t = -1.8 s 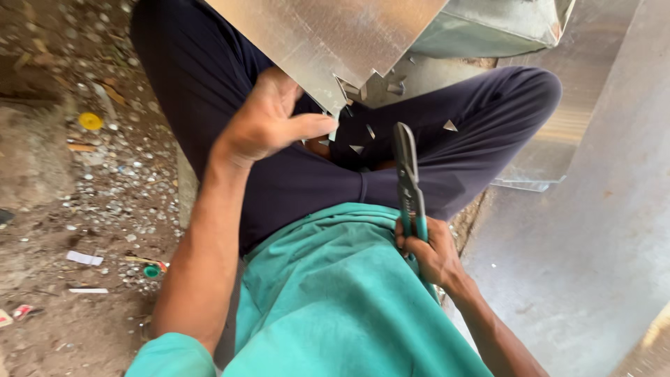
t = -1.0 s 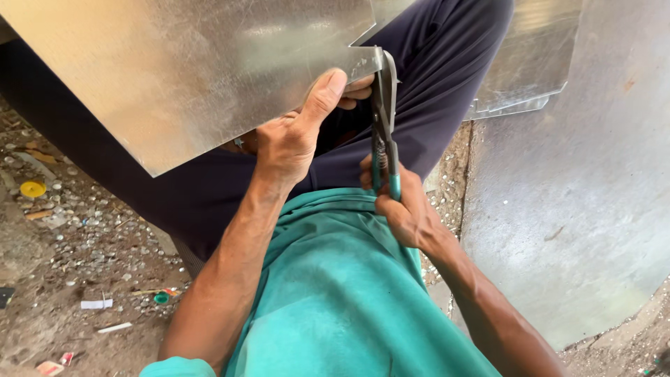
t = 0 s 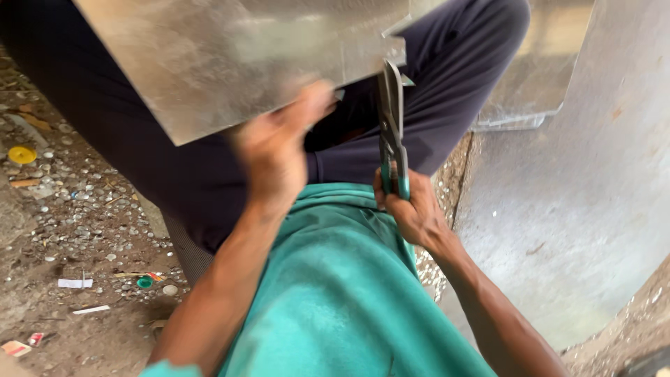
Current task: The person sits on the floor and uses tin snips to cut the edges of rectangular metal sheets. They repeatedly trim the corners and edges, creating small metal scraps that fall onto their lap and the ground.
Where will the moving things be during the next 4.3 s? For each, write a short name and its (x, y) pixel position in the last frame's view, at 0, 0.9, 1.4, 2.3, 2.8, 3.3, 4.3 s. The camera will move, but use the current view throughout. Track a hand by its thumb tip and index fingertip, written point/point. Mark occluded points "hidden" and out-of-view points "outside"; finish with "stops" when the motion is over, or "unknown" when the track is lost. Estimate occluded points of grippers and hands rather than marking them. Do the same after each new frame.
tin snips with teal handles: (393, 134) (316, 168) (365, 163) (329, 135) (335, 117) (384, 173) (338, 128)
rectangular metal sheet: (241, 50) (312, 53) outside outside outside (252, 26) (339, 46)
left hand: (308, 84)/(306, 64) (224, 150)/(193, 141) outside (181, 137)/(175, 127) (185, 150)/(157, 158) outside/(85, 83) (237, 94)/(246, 91)
right hand: (395, 201)/(379, 192) (367, 210)/(360, 215) (382, 224)/(378, 220) (390, 188)/(359, 164) (394, 137)/(390, 134) (430, 218)/(428, 217) (375, 198)/(360, 184)

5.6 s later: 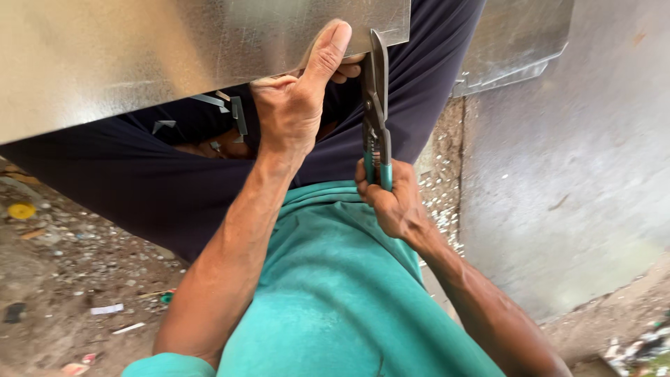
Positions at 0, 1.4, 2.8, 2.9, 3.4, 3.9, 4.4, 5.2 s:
tin snips with teal handles: (376, 113) (276, 132) (360, 121) (360, 122) (361, 118) (377, 121) (378, 117) (379, 112)
rectangular metal sheet: (178, 50) (263, 16) (130, 33) (137, 37) (123, 31) outside outside outside
left hand: (344, 39)/(344, 26) (151, 145)/(110, 100) (340, 48)/(335, 34) (353, 45)/(347, 33) (320, 74)/(317, 65) (308, 87)/(293, 86) (487, 120)/(483, 88) unknown
right hand: (372, 192)/(360, 185) (322, 181)/(319, 181) (348, 206)/(331, 165) (350, 206)/(333, 164) (371, 175)/(369, 170) (378, 184)/(368, 177) (361, 191)/(355, 182) (373, 174)/(360, 165)

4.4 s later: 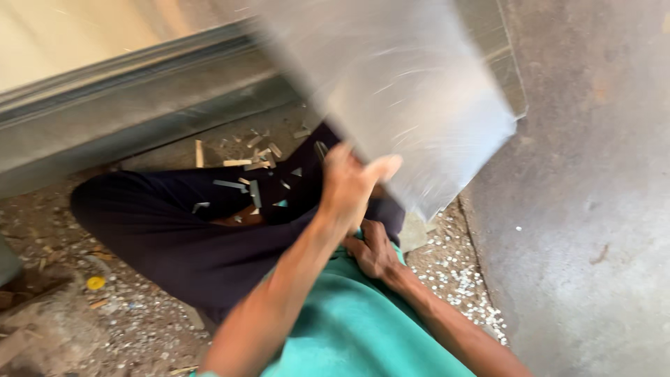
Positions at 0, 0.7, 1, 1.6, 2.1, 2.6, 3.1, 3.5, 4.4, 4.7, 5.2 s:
tin snips with teal handles: (349, 182) (353, 178) (337, 171) (264, 195) (265, 185) (284, 193) (305, 157) (309, 159) (337, 162) (324, 165) (336, 166)
rectangular metal sheet: (393, 89) (465, 25) stops
rectangular metal sheet: (105, 31) (105, 31) (126, 35) (127, 94) (150, 100) (129, 131) (148, 144) (147, 142) (89, 138) (199, 132) (214, 139)
left hand: (399, 163)/(392, 143) (110, 7)/outside (71, 54)/(39, 51) (129, 164)/(138, 156) (148, 158)/(157, 154) (107, 134)/(162, 160) (230, 115)/(231, 110) (229, 112)/(225, 104) (184, 134)/(193, 131) (283, 118)/(282, 114) (297, 129)/(293, 123)
right hand: (349, 242)/(345, 237) (359, 228)/(347, 222) (346, 223)/(337, 220) (295, 249)/(277, 235) (289, 232)/(283, 227) (321, 224)/(313, 219) (316, 223)/(300, 189) (320, 217)/(310, 208) (352, 213)/(339, 208) (324, 231)/(309, 212) (338, 230)/(326, 221)

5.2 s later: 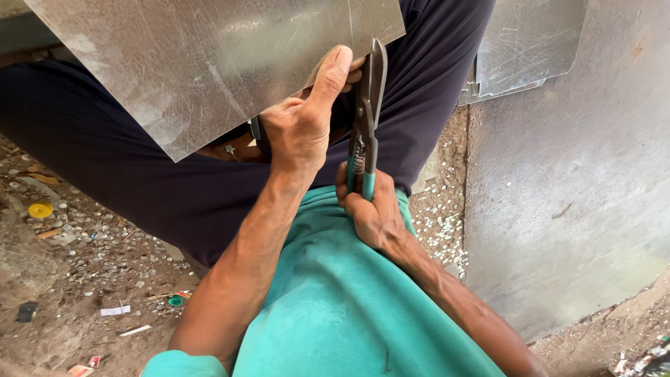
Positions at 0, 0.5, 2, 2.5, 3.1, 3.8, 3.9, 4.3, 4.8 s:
tin snips with teal handles: (366, 120) (339, 180) (358, 171) (328, 177) (264, 164) (340, 172) (335, 158) (319, 154) (253, 122)
rectangular metal sheet: (215, 58) (113, 109) (162, 68) (118, 73) (261, 51) outside outside outside (43, 5)
left hand: (339, 67)/(331, 52) (105, 127)/(100, 122) (233, 123)/(222, 127) outside (172, 138)/(128, 134) (241, 25)/(278, 79) (197, 36)/(216, 20) outside (96, 159)/(85, 158)
right hand: (354, 201)/(341, 186) (381, 239)/(348, 215) (383, 222)/(365, 206) (363, 230)/(346, 211) (306, 229)/(291, 212) (350, 217)/(347, 214) (357, 211)/(352, 207) (363, 199)/(355, 200) (311, 164)/(292, 141)

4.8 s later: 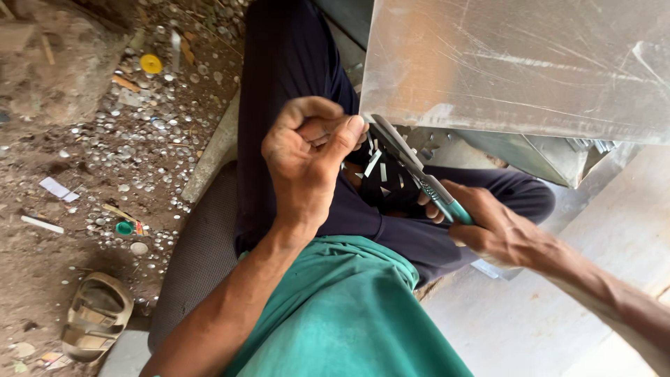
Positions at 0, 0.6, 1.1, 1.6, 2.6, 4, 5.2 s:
tin snips with teal handles: (417, 171) (418, 180) (427, 244) (429, 214) (462, 229) (401, 198) (401, 183)
rectangular metal sheet: (518, 65) (532, 66) (494, 124) (530, 160) (479, 106) (483, 106) (474, 88)
left hand: (354, 120)/(339, 107) (375, 77)/(367, 68) (500, 143)/(499, 136) (448, 161)/(448, 158) (516, 173)/(507, 174) (396, 161)/(383, 101) (399, 154)/(372, 119)
right hand: (459, 239)/(427, 203) (469, 215)/(463, 221) (410, 290)/(404, 287) (414, 280)/(403, 248) (426, 277)/(423, 247) (414, 273)/(384, 216) (420, 244)/(409, 231)

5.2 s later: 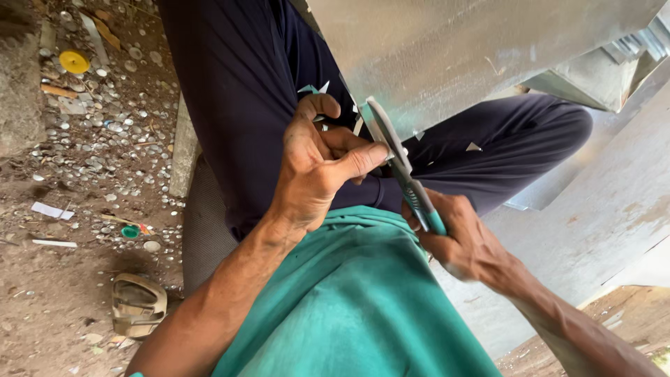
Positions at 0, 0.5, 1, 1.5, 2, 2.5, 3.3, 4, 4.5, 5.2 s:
tin snips with teal handles: (401, 170) (401, 186) (459, 196) (479, 189) (487, 174) (452, 190) (443, 201) (429, 206) (436, 181) (415, 199)
rectangular metal sheet: (461, 50) (444, 59) (466, 19) (465, 62) (457, 61) (469, 40) (452, 51) (393, 57) (393, 58) outside
left hand: (379, 151)/(347, 111) (385, 141)/(360, 124) (474, 100)/(459, 86) (534, 154)/(534, 141) (531, 154)/(532, 143) (508, 152)/(505, 139) (530, 170)/(518, 147) (399, 161)/(398, 133) (397, 150)/(359, 103) (531, 178)/(535, 153)
right hand: (429, 236)/(417, 222) (429, 240)/(424, 236) (432, 246)/(424, 226) (439, 247)/(439, 199) (441, 231)/(436, 218) (424, 254)/(424, 205) (423, 256)/(415, 228) (448, 273)/(428, 235) (467, 238)/(445, 214) (405, 232)/(401, 227)

